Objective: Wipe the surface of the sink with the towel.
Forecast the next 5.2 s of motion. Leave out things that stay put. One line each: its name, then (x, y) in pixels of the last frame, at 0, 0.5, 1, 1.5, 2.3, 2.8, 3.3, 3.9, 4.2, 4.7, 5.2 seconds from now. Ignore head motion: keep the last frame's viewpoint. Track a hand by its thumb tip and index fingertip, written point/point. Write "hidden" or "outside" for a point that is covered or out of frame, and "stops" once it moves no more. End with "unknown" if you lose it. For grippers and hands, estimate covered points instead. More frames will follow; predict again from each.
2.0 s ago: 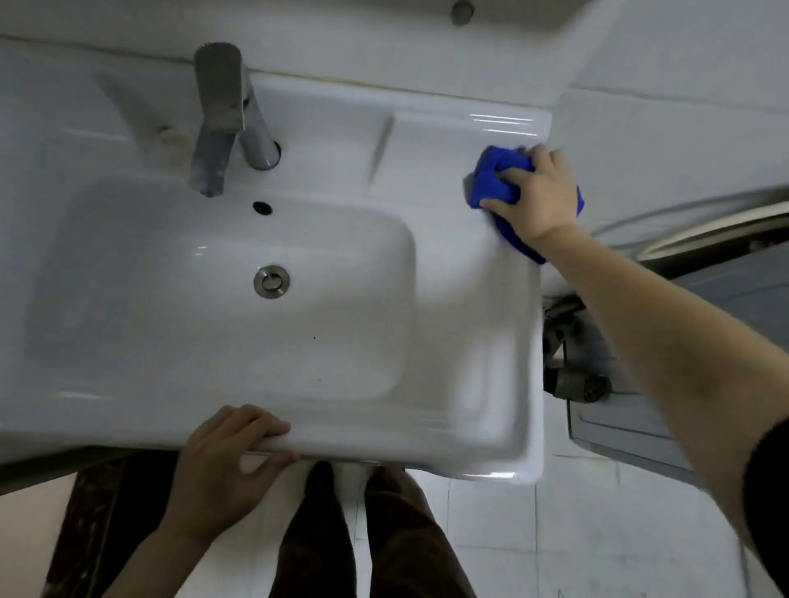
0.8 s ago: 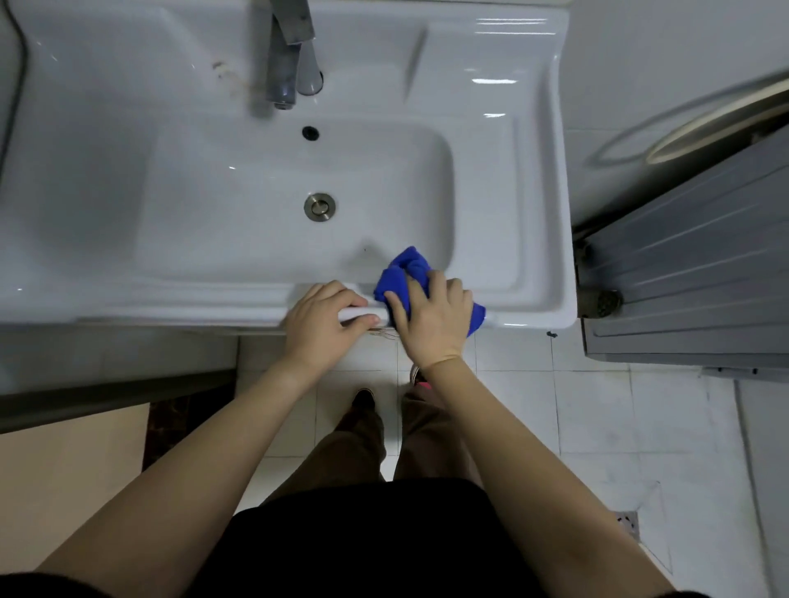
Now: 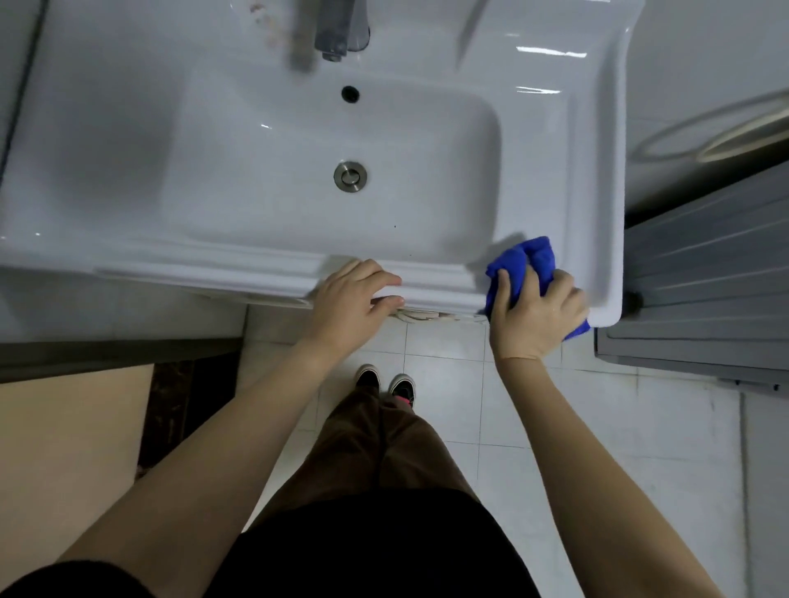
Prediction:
blue towel: (528, 277) (573, 287) (552, 314) (511, 318) (533, 312) (388, 292) (343, 287) (320, 288) (318, 288) (138, 272) (164, 271)
left hand: (399, 296)/(396, 285) (401, 295)/(398, 284) (398, 295)/(402, 284) (386, 284)/(401, 279) (386, 292)/(399, 281) (256, 282)/(259, 268) (256, 280)/(262, 270) (255, 283)/(262, 269) (152, 272)/(152, 237) (79, 253)/(97, 251) (80, 256)/(100, 254)
right hand: (512, 266)/(527, 276) (552, 291)/(581, 281) (538, 310)/(567, 302) (501, 306)/(518, 312) (529, 291)/(554, 305) (368, 274)/(388, 285) (326, 271)/(350, 276) (303, 270)/(328, 276) (304, 267)/(325, 277) (105, 266)/(146, 255) (133, 257)/(179, 254)

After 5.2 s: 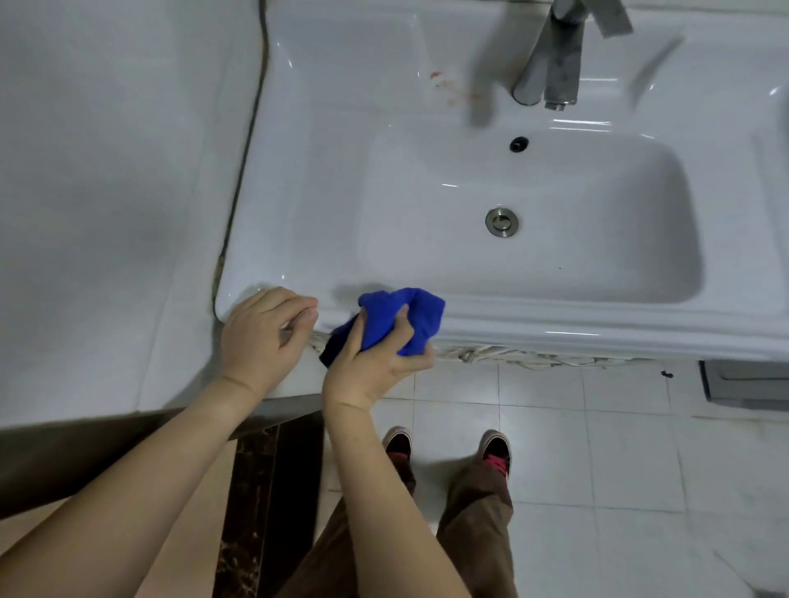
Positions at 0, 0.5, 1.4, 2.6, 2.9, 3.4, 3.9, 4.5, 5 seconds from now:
blue towel: (390, 322) (660, 342) (613, 249) (496, 259) (425, 277) (406, 263) (418, 270) (411, 181) (633, 203)
left hand: (308, 309)/(312, 307) (310, 311)/(313, 308) (363, 218)/(359, 191) (359, 220)/(359, 191) (358, 217)/(358, 190) (351, 213)/(353, 189) (343, 210)/(346, 191) stops
right hand: (364, 308)/(400, 303) (655, 319)/(675, 334) (584, 248)/(597, 232) (471, 253)/(488, 244) (401, 278)/(409, 267) (394, 272)/(400, 252) (403, 264)/(412, 246) (395, 178)/(403, 168) (622, 215)/(620, 193)

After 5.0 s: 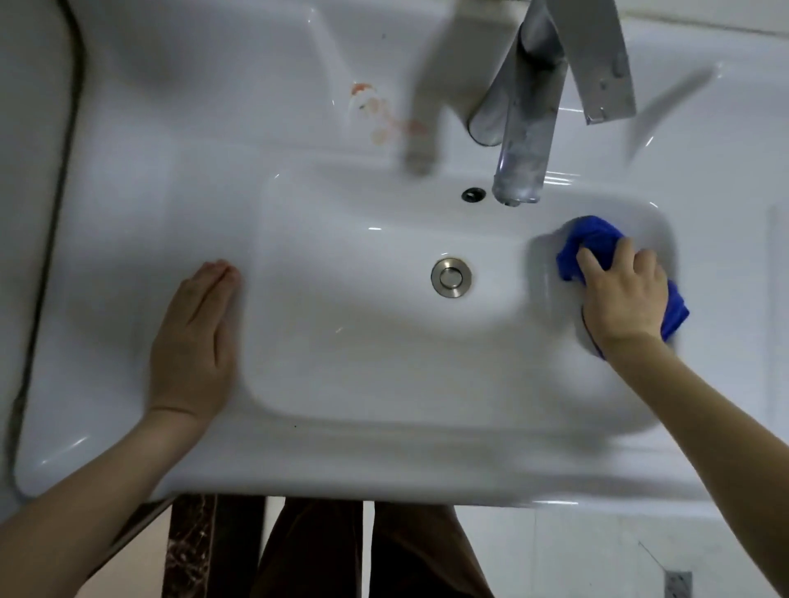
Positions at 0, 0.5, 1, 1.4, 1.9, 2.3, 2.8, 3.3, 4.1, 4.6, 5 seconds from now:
blue towel: (610, 274) (378, 402) (468, 402) (645, 321) (510, 390) (390, 406) (407, 235) (338, 123) (320, 124) (424, 128) (423, 135)
left hand: (216, 311)/(226, 271) (221, 308)/(229, 269) (210, 319)/(224, 270) (215, 312)/(228, 270) (221, 310)/(231, 273) (222, 316)/(231, 275) (220, 212)/(219, 162) (234, 187)/(228, 137) (229, 183)/(227, 136) stops
right hand: (596, 286)/(597, 259) (348, 357)/(349, 352) (433, 383)/(457, 380) (607, 334)/(624, 310) (476, 386)/(471, 368) (348, 402)/(347, 388) (406, 168)/(407, 211) (346, 73)/(352, 108) (341, 70)/(340, 114) (409, 95)/(444, 105) (402, 124)/(435, 120)

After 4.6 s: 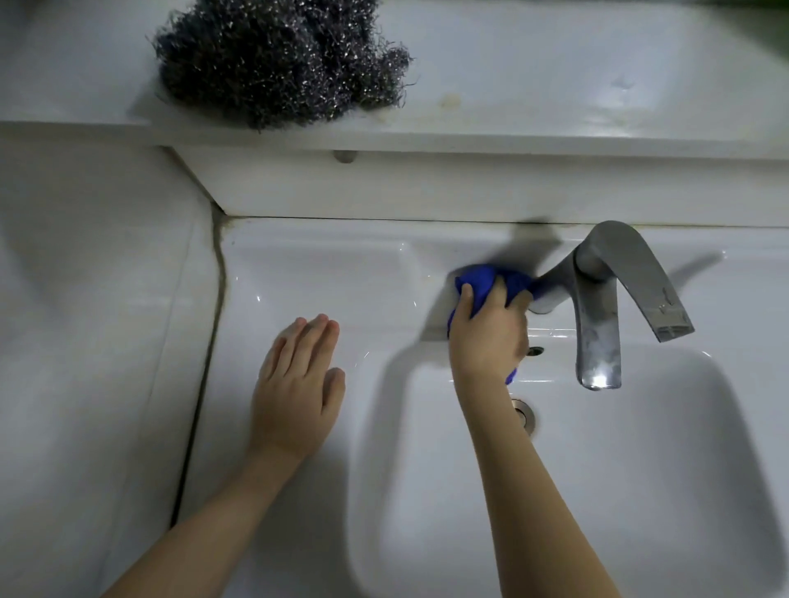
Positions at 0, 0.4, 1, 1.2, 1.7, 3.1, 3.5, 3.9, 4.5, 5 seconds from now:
blue towel: (487, 306) (486, 310) (375, 352) (441, 351) (486, 317) outside outside outside outside (609, 306)
left hand: (329, 367)/(328, 327) (328, 366)/(325, 324) (329, 365)/(327, 325) (326, 367)/(327, 325) (327, 366)/(327, 324) (349, 448)/(358, 414) outside outside/(574, 595) (609, 460)/(560, 417) (495, 328)/(480, 302)
right hand: (475, 285)/(500, 285) (469, 305)/(493, 296) (352, 368)/(369, 338) (422, 360)/(441, 334) (469, 293)/(495, 304) (552, 553)/(551, 561) outside outside outside (583, 302)/(600, 303)

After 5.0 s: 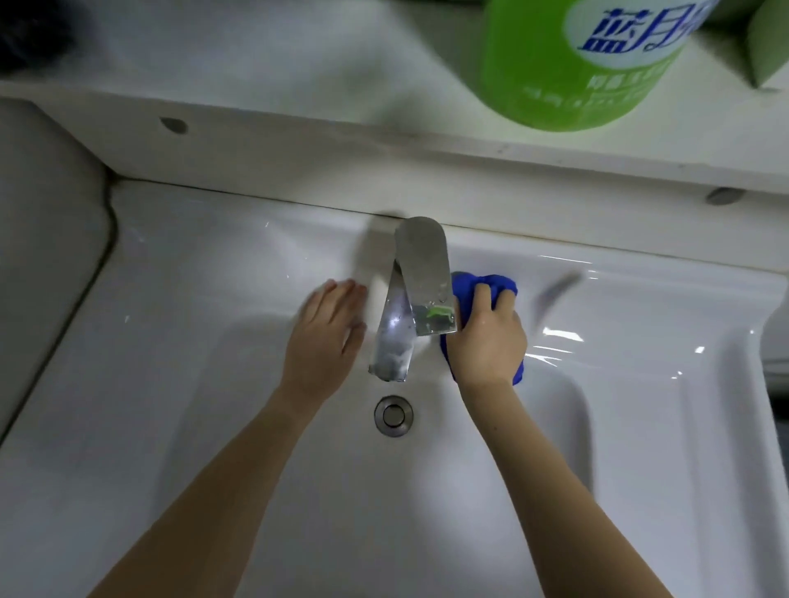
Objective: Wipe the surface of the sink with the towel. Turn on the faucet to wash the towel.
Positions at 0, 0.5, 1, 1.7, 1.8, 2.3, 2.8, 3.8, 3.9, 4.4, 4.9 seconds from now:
blue towel: (481, 314) (459, 366) (513, 521) (475, 526) (441, 493) (364, 427) (350, 416) (345, 421) (349, 427) (392, 461) (365, 445)
chrome faucet lever handle: (427, 273) (427, 273) (424, 271) (425, 255) stops
left hand: (354, 317)/(357, 292) (350, 324)/(357, 293) (395, 315)/(402, 327) (393, 291)/(409, 311) (338, 319)/(362, 325) (367, 392)/(365, 386) (349, 402)/(358, 386) (351, 370)/(360, 394) (350, 373)/(367, 399) (377, 387)/(394, 415) (353, 365)/(368, 394)
right hand: (455, 307)/(474, 311) (448, 355)/(463, 353) (517, 439)/(526, 487) (482, 449)/(475, 475) (460, 429)/(450, 451) (389, 405)/(405, 373) (400, 397)/(391, 403) (344, 413)/(343, 426) (338, 380)/(347, 400) (397, 387)/(401, 398) (373, 405)/(372, 430)

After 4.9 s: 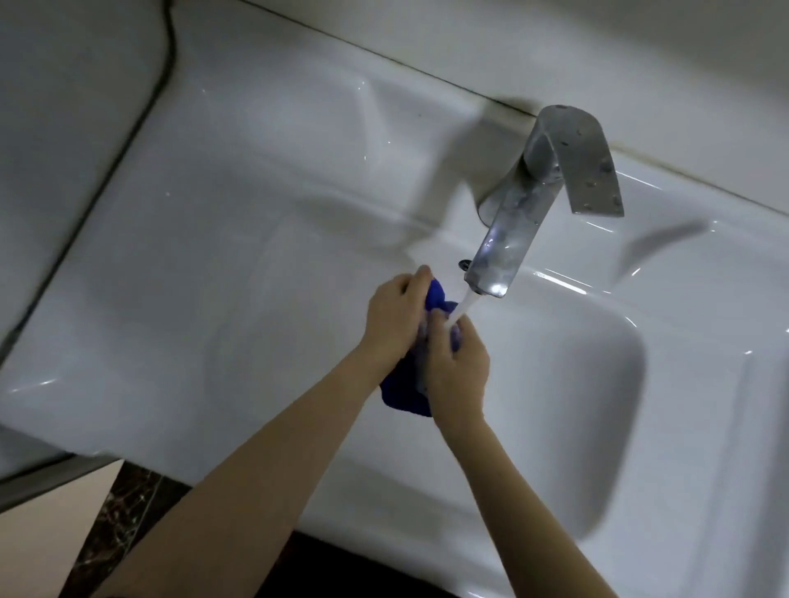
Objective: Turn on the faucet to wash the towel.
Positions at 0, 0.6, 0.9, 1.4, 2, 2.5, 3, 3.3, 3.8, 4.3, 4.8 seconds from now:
blue towel: (422, 353) (432, 343) (424, 348) (427, 344) (432, 352) (429, 352) (429, 341) (396, 333) (473, 366) (395, 344) (430, 340)
left hand: (423, 273)/(431, 305) (426, 291)/(442, 313) (418, 269)/(429, 303) (419, 291)/(433, 315) (418, 299)/(431, 326) (419, 287)/(427, 318) (401, 283)/(414, 316) (364, 272)/(391, 290) (441, 294)/(435, 331) (369, 287)/(396, 306) (414, 287)/(432, 333)
right hand: (438, 317)/(433, 340) (429, 274)/(429, 302) (435, 318)/(434, 343) (421, 295)/(427, 321) (453, 294)/(448, 317) (460, 318)/(453, 336) (483, 308)/(474, 325) (441, 289)/(432, 313) (533, 333)/(508, 358) (425, 304)/(425, 329) (411, 359)/(432, 362)

